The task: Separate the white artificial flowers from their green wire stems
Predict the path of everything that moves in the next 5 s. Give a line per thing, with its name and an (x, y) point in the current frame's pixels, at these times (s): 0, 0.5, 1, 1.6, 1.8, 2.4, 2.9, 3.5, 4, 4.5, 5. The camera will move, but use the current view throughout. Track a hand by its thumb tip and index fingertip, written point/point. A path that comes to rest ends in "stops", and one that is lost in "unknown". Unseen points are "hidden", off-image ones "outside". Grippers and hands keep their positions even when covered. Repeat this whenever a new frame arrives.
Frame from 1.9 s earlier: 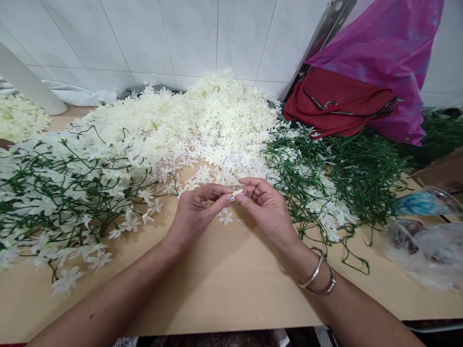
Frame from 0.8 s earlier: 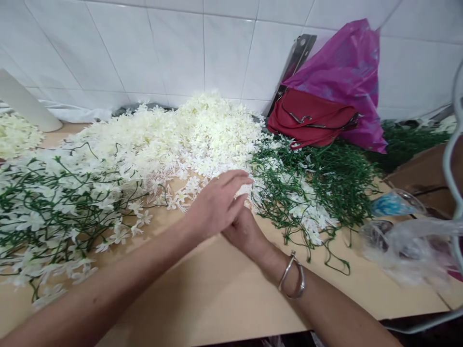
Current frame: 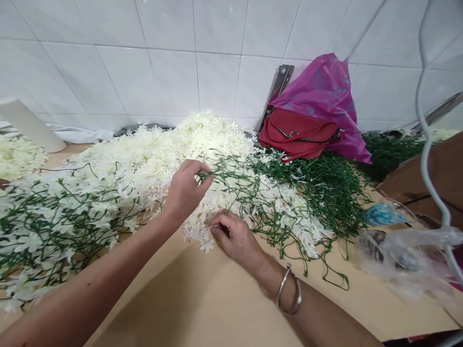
white artificial flower: hidden (246, 193) (228, 205) (211, 221) (211, 222) (211, 227) (209, 230) stops
bunch of green wire stems: (233, 178) (205, 207) (187, 209) stops
green wire stem: hidden hidden hidden hidden (184, 220) (189, 243) (194, 245) (193, 250) (194, 253) stops
left hand: (210, 175)/(210, 173) (191, 218)/(189, 211) (175, 212)/(177, 208) (170, 210)/(180, 206) (175, 214)/(185, 202) (196, 217)/(195, 222) (202, 226)/(200, 229) (204, 227)/(203, 233) stops
right hand: (215, 226)/(210, 230) (245, 193)/(245, 192) (233, 205)/(230, 206) (219, 220)/(211, 223) (218, 221)/(212, 223) (209, 225)/(214, 226) (208, 226)/(213, 228) (205, 231)/(209, 231) (203, 229)/(208, 231) stops

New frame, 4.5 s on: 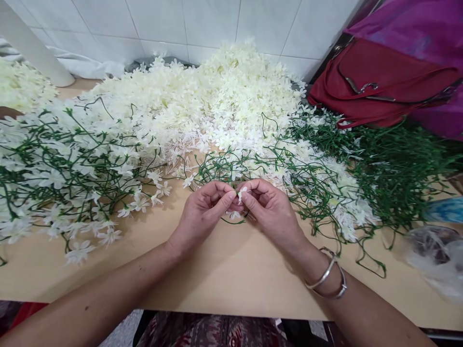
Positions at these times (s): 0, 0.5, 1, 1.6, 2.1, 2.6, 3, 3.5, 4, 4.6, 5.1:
white artificial flower: (242, 194) (241, 193) (242, 194) (241, 195) (241, 189) (238, 197) (243, 191) (241, 193) (238, 200) (242, 195) (234, 230)
green wire stem: (226, 217) (227, 217) (229, 222) (229, 223) (229, 215) (228, 221) (230, 217) (229, 219) (227, 223) (228, 224) (216, 247)
left hand: (243, 192)/(234, 198) (243, 193)/(237, 198) (241, 199)/(239, 205) (241, 199)/(239, 205) (239, 191)/(239, 197) (236, 193)/(239, 203) (238, 191)/(239, 202) (240, 190)/(239, 201) (240, 195)/(240, 206) (241, 193)/(239, 203) (226, 232)/(231, 229)
right hand: (238, 193)/(241, 194) (238, 193)/(240, 192) (239, 194)/(244, 198) (238, 196)/(243, 198) (248, 186)/(244, 182) (238, 192)/(242, 196) (249, 199)/(248, 186) (255, 192)/(246, 183) (241, 194)/(242, 199) (244, 189)/(248, 188) (269, 199)/(263, 207)

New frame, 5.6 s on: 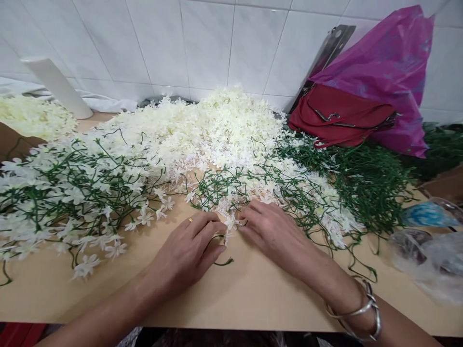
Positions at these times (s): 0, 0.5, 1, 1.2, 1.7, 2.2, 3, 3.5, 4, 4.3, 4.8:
white artificial flower: (229, 234) (227, 234) (226, 234) (232, 235) (236, 250) (236, 250) (236, 250) (236, 250) (236, 250) (236, 250) (248, 273)
green wire stem: (216, 260) (203, 256) (219, 259) (217, 256) (210, 253) (210, 253) (210, 253) (210, 253) (210, 253) (210, 253) (226, 242)
white artificial flower: hidden hidden hidden hidden (244, 209) (227, 203) (234, 209) (238, 209) (238, 210) (258, 198) (260, 203)
left hand: (219, 242)/(225, 233) (222, 223)/(228, 223) (221, 264)/(223, 260) (216, 257)/(224, 256) (235, 255)/(235, 233) (223, 202)/(223, 202) (230, 207)/(230, 209) (235, 210)/(237, 209) (231, 211)/(235, 208) (226, 223)/(232, 223) (231, 275)/(230, 283)
right hand: (245, 223)/(242, 225) (251, 213)/(251, 220) (237, 221)/(232, 223) (239, 216)/(235, 219) (247, 208)/(249, 205) (234, 219)/(231, 220) (239, 211)/(245, 214) (237, 210)/(240, 198) (240, 208)/(242, 209) (257, 199)/(261, 195) (257, 202)/(259, 199)

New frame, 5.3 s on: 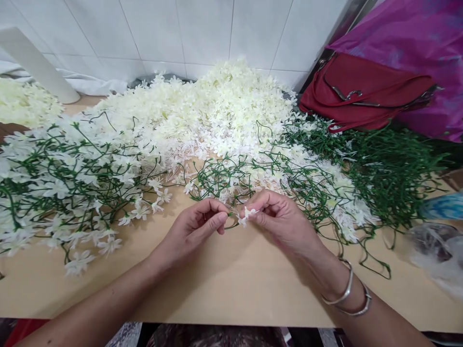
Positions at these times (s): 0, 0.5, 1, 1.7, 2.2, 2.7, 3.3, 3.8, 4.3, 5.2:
white artificial flower: (242, 221) (238, 235) (227, 245) (240, 240) (240, 243) (239, 246) (238, 244) (226, 222) hidden hidden
green wire stem: (226, 224) (220, 236) (218, 239) (220, 237) (219, 239) (215, 241) (219, 240) (206, 225) hidden hidden
white artificial flower: (249, 213) (240, 221) (238, 223) (236, 219) (234, 218) (234, 215) (234, 225) (218, 198) hidden hidden
left hand: (228, 212)/(227, 220) (231, 216)/(227, 225) (233, 220)/(228, 229) (233, 216)/(231, 222) (233, 216)/(232, 223) (230, 213)/(230, 218) (232, 220)/(231, 229) (201, 201)/(203, 199) unknown
right hand: (246, 212)/(250, 214) (238, 221)/(242, 219) (234, 224)/(241, 223) (233, 218)/(240, 220) (230, 217)/(237, 218) (234, 216)/(235, 208) (233, 221)/(238, 223) (243, 208)/(247, 204) (247, 203)/(246, 204) (239, 212)/(235, 218)

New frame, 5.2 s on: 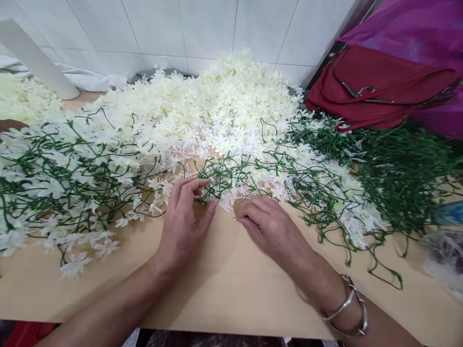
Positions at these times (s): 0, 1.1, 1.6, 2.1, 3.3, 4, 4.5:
white artificial flower: hidden hidden (200, 149) (243, 198) (245, 206) (253, 209) (270, 194)
left hand: (210, 198)/(208, 182) (215, 154)/(218, 142) (211, 144)/(213, 144) (253, 186)/(249, 185) (251, 211)/(259, 199) (246, 223)/(256, 206) (218, 189)/(218, 182)
right hand: (240, 214)/(237, 221) (250, 207)/(243, 214) (254, 203)/(246, 208) (271, 195)/(275, 193) (253, 209)/(249, 212) (257, 207)/(258, 210) (268, 194)/(277, 197)

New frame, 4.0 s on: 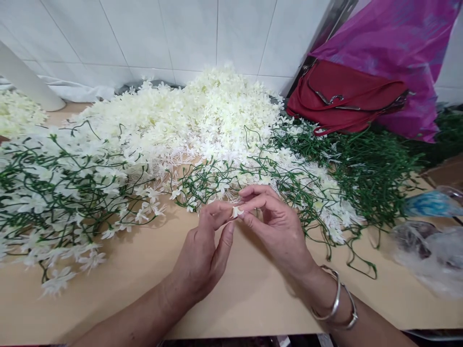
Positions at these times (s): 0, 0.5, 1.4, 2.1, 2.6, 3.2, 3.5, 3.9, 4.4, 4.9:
white artificial flower: (237, 212) (252, 197) (252, 195) (243, 200) (251, 191) (248, 193) (253, 191) (255, 189) (251, 192) (250, 195)
left hand: (230, 226)/(238, 210) (202, 196)/(203, 188) (215, 199)/(219, 188) (220, 192)/(223, 191) (226, 203)/(229, 205) (214, 189)/(216, 184) (213, 193)/(218, 194) (224, 207)/(225, 210) (223, 193)/(224, 196) (226, 195)/(221, 193)
right hand: (241, 210)/(240, 213) (250, 198)/(258, 200) (253, 195)/(254, 196) (244, 199)/(244, 200) (252, 192)/(254, 191) (250, 193)/(249, 191) (254, 190)/(256, 189) (257, 188)/(259, 187) (252, 191)/(254, 192) (248, 193)/(252, 194)

